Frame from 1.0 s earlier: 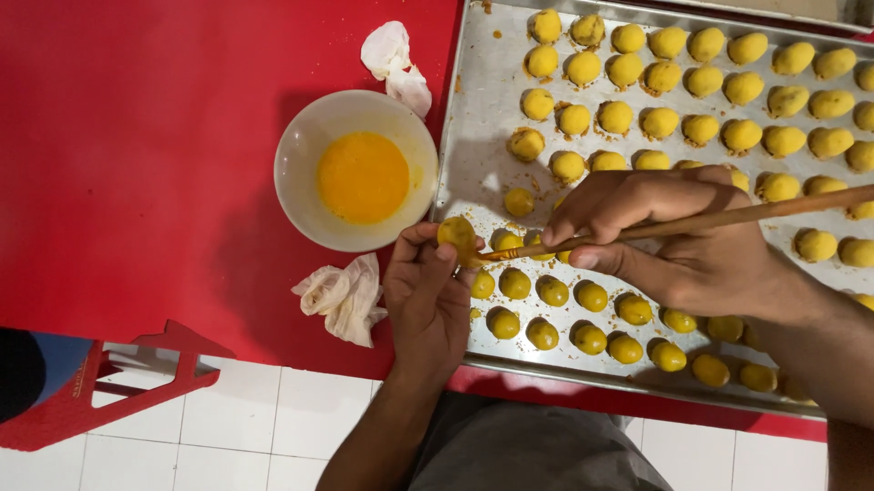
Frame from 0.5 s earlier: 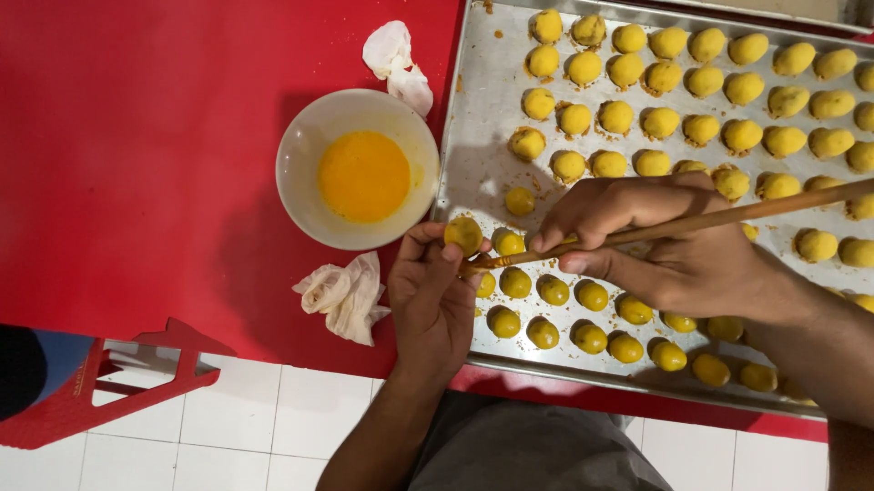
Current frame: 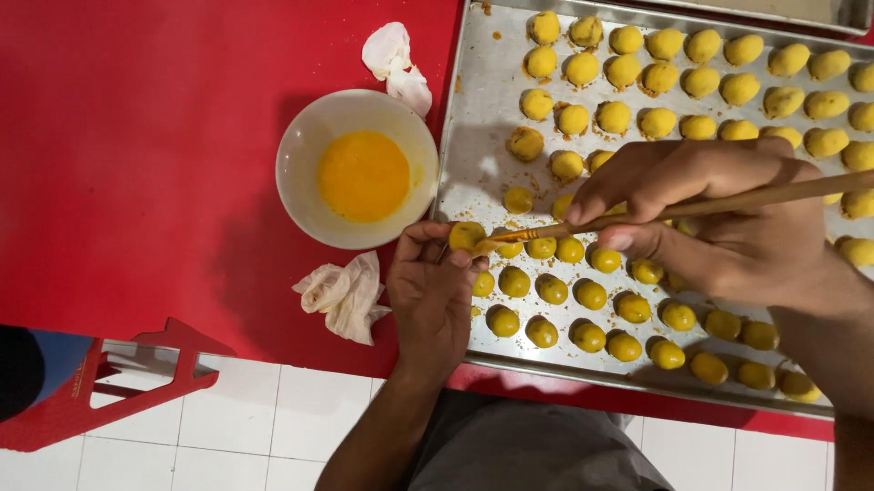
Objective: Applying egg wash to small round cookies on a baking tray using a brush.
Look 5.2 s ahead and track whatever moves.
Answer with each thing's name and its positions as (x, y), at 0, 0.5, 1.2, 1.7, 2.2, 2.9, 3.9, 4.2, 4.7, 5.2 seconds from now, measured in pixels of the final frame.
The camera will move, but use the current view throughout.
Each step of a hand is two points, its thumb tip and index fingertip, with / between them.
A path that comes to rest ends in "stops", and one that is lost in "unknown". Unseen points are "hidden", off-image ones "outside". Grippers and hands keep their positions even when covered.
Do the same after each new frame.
wooden-handled brush: (690, 209) (692, 206) (710, 244) (777, 260) outside outside outside outside outside outside
small round yellow cookie: (467, 239) (488, 257) (472, 247) (498, 242) (767, 243) (834, 245) outside stops
left hand: (465, 256)/(443, 236) (490, 278)/(462, 252) (463, 268)/(448, 240) (478, 263)/(471, 230) (715, 257)/(709, 217) (790, 257)/(808, 234) (771, 238)/(813, 196) (775, 251)/(847, 197) (775, 233)/(830, 206) (758, 238)/(816, 216)
right hand: (602, 241)/(632, 225) (601, 238)/(629, 220) (610, 279)/(621, 261) (750, 280)/(764, 258) outside outside outside outside outside outside

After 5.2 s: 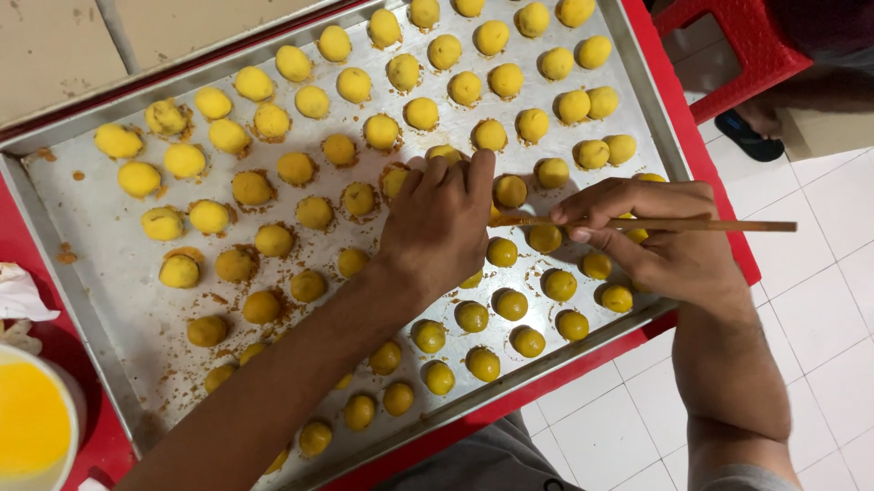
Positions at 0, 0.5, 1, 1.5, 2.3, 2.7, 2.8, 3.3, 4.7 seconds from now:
wooden-handled brush: (639, 224) (631, 171) (638, 190) (635, 219) (631, 177) (636, 195) (643, 201) (648, 209) (740, 241)
left hand: (457, 218)/(481, 177) (459, 221)/(482, 159) (482, 230)/(481, 163) (469, 218)/(481, 164) (458, 224)/(482, 160) (459, 222)/(483, 164) (458, 223)/(482, 164) (465, 226)/(490, 181) (461, 212)/(489, 183)
right hand: (573, 231)/(580, 231) (550, 200)/(562, 191) (560, 192)/(564, 202) (567, 230)/(574, 228) (555, 189)/(562, 189) (566, 213)/(572, 208) (570, 220)/(578, 211) (576, 226)/(582, 220) (659, 248)/(682, 245)

